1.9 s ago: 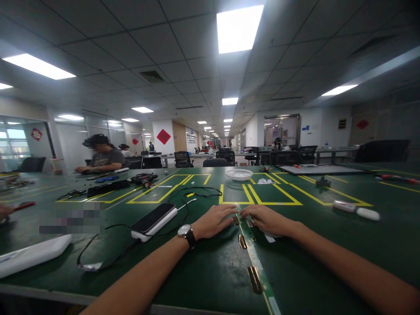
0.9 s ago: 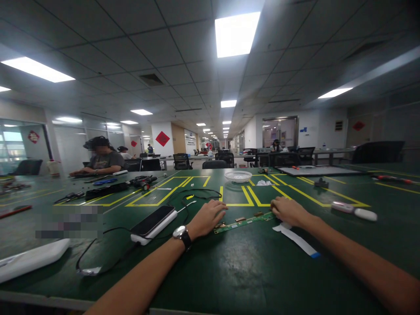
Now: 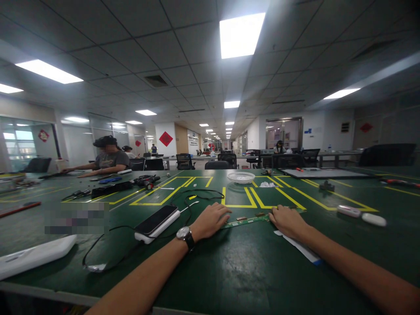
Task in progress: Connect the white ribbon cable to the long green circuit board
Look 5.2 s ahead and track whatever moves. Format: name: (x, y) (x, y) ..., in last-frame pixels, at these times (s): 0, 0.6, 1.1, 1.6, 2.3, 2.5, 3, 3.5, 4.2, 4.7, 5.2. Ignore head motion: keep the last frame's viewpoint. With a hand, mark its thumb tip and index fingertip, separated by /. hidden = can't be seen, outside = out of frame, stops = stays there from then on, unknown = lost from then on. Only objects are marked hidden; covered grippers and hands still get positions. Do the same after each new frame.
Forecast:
long green circuit board: (252, 220) (250, 220) (257, 245) (259, 247) (259, 246) (259, 247) (259, 247) (258, 246) (258, 247) (256, 243) (253, 241)
white ribbon cable with blue end: (293, 243) (293, 243) (293, 243) (293, 243) (282, 242) (281, 243) (282, 243) (278, 242) (276, 240) (275, 239) (273, 239)
left hand: (230, 216)/(232, 214) (229, 216)/(232, 214) (236, 227)/(242, 220) (241, 237)/(251, 231) (242, 239)/(251, 232) (242, 239)/(251, 232) (241, 238)/(251, 231) (242, 239)/(251, 232) (242, 239)/(252, 232) (242, 239)/(251, 231) (236, 222)/(242, 218)
right hand: (269, 213)/(274, 216) (269, 212)/(272, 214) (257, 221)/(248, 219) (280, 224)/(276, 221) (262, 226)/(254, 218) (260, 227)/(252, 218) (260, 227)/(252, 218) (258, 227)/(251, 219) (257, 226)/(251, 222) (256, 226)/(252, 225) (253, 223)/(242, 225)

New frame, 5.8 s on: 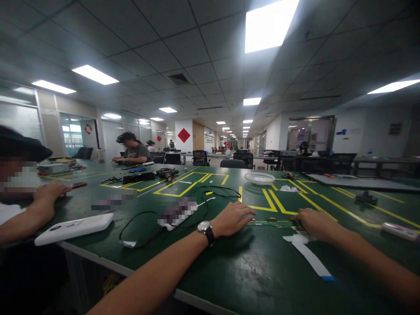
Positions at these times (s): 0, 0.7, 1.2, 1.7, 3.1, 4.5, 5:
long green circuit board: (272, 223) (273, 222) (274, 223) (266, 224) (267, 256) (264, 256) (262, 256)
white ribbon cable with blue end: (303, 249) (305, 255) (305, 255) (305, 255) (306, 258) (293, 255) (290, 253)
left hand: (253, 218)/(256, 217) (254, 224)/(256, 220) (253, 225)/(256, 220) (254, 223)/(254, 220) (258, 235)/(262, 229) (257, 234)/(263, 231) (253, 232)/(266, 229)
right hand: (299, 222)/(292, 223) (285, 226)/(285, 224) (289, 223)/(289, 228) (282, 224)/(279, 222) (278, 236)/(272, 228) (269, 234)/(263, 227) (269, 234)/(264, 231)

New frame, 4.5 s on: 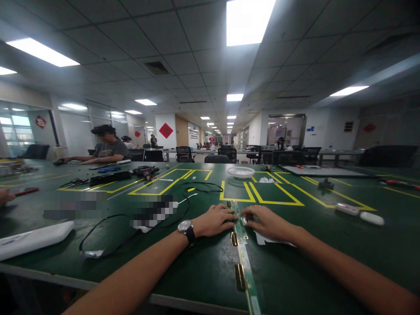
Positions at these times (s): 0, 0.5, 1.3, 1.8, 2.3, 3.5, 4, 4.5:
long green circuit board: (241, 245) (240, 245) (248, 212) (252, 210) (252, 211) (250, 241) stops
white ribbon cable with blue end: (266, 241) (264, 239) (279, 230) (280, 237) (280, 237) (281, 238) (281, 240) (277, 241)
left hand: (235, 226)/(241, 221) (232, 224)/(244, 220) (228, 208)/(233, 207) (231, 212)/(234, 210) (232, 212)/(235, 211) (239, 230)/(249, 223) (238, 230)/(247, 226) (239, 230)/(247, 226)
right hand: (246, 224)/(241, 218) (246, 224)/(242, 221) (276, 206)/(270, 210) (262, 210)/(265, 212) (259, 212)/(261, 213) (269, 217)/(272, 213) (260, 224)/(256, 221) (255, 225)/(251, 217)

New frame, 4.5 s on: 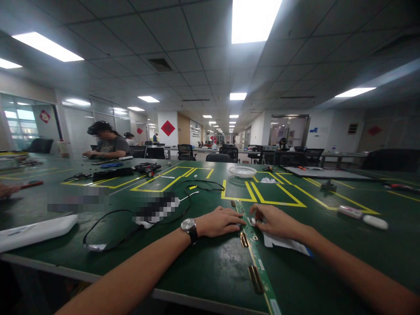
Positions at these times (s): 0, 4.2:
long green circuit board: (251, 240) (244, 215)
white ribbon cable with blue end: (279, 242) (311, 245)
left hand: (241, 229)/(249, 225) (221, 250)/(236, 240)
right hand: (257, 224)/(252, 217) (262, 209)/(266, 211)

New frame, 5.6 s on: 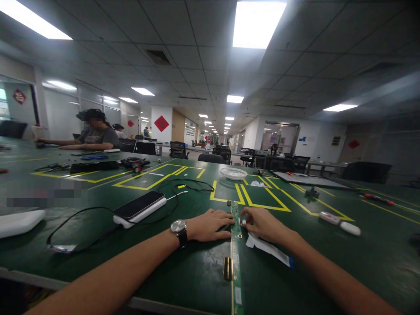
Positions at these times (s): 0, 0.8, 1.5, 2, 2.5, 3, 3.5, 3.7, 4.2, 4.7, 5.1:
long green circuit board: (236, 243) (233, 244) (240, 214) (243, 215) (242, 215) (221, 240) (222, 244) (222, 246) (221, 247) stops
white ribbon cable with blue end: (264, 246) (264, 242) (273, 238) (274, 247) (274, 247) (274, 247) (271, 245) (271, 244) (264, 245) (255, 252) (256, 252)
left hand: (233, 237)/(239, 225) (231, 235)/(239, 225) (221, 206)/(224, 206) (223, 214)/(225, 213) (222, 213)/(224, 211) (222, 217)/(226, 213) (226, 228)/(231, 221) stops
right hand: (245, 225)/(241, 218) (243, 224)/(243, 225) (269, 211)/(263, 213) (256, 214)/(257, 214) (257, 208)/(256, 211) (243, 228)/(230, 222) (256, 228)/(254, 222) (259, 220)/(261, 214) (245, 226)/(243, 224) (237, 229)/(236, 229) (236, 229)/(235, 228)

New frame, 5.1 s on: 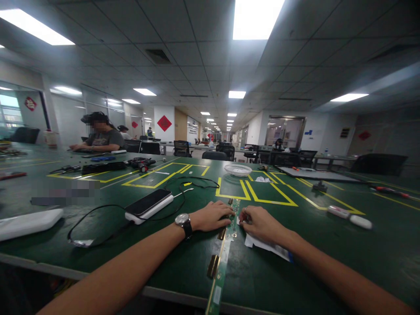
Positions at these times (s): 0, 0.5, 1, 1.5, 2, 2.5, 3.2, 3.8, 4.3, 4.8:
long green circuit board: (227, 242) (225, 239) (223, 235) (243, 209) (248, 209) (225, 231) (245, 239) (244, 240) stops
white ribbon cable with blue end: (263, 245) (263, 243) (267, 237) (272, 237) (272, 237) (272, 237) (270, 236) (270, 240) (268, 237) (269, 234)
left hand: (231, 223)/(237, 217) (230, 223)/(238, 218) (220, 201)/(228, 200) (224, 204)/(229, 205) (227, 207)/(230, 206) (226, 205)/(229, 205) (234, 224)/(238, 216) (233, 224)/(238, 217) (233, 223)/(239, 218) (235, 222)/(239, 213)
right hand: (243, 224)/(241, 223) (242, 224)/(242, 222) (248, 211)/(244, 215) (256, 206)/(260, 213) (253, 210)/(256, 213) (247, 216)/(240, 211) (259, 218)/(258, 216) (249, 223)/(248, 221) (248, 222)/(247, 223) (249, 215)/(244, 217)

